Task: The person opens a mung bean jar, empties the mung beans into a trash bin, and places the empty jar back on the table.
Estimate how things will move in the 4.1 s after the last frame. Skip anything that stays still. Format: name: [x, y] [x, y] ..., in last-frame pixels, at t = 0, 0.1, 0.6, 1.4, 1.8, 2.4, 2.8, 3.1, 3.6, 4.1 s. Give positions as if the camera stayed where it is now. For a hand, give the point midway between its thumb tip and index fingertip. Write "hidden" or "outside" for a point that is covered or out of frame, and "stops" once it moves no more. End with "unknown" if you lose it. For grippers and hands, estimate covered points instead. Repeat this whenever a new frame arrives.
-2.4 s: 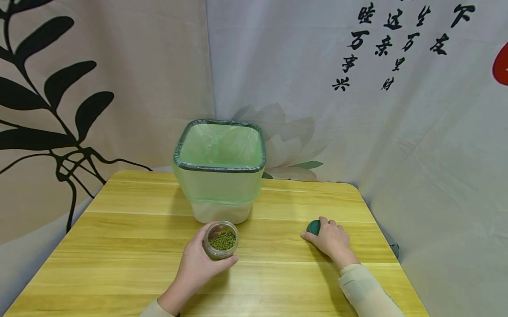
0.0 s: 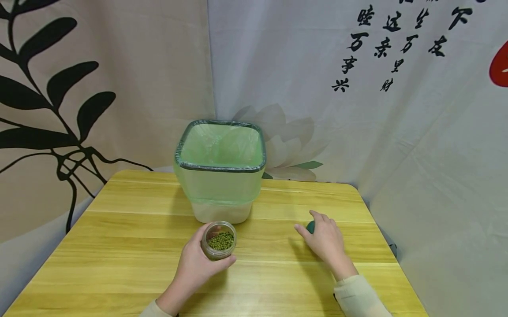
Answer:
clear mung bean jar: [218, 241] [219, 241] [218, 241] [212, 241] [211, 240] [209, 238] [207, 236] [206, 234] [204, 229] [203, 228]
left hand: [222, 239] [222, 239] [221, 239] [216, 239] [214, 238] [212, 235] [210, 233] [210, 231] [208, 227] [206, 224]
right hand: [299, 218] [298, 218] [293, 224] [284, 229] [283, 230] [281, 227] [279, 226] [279, 226] [278, 225] [273, 221]

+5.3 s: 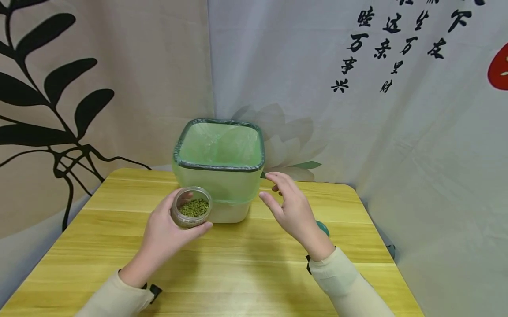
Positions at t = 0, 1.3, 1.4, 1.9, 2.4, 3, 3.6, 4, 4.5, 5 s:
clear mung bean jar: [191, 208] [190, 162] [191, 157] [198, 133] [203, 126] [204, 124] [205, 125] stops
left hand: [196, 206] [196, 163] [197, 159] [202, 135] [204, 129] stops
right hand: [259, 186] [245, 169] [244, 170] stops

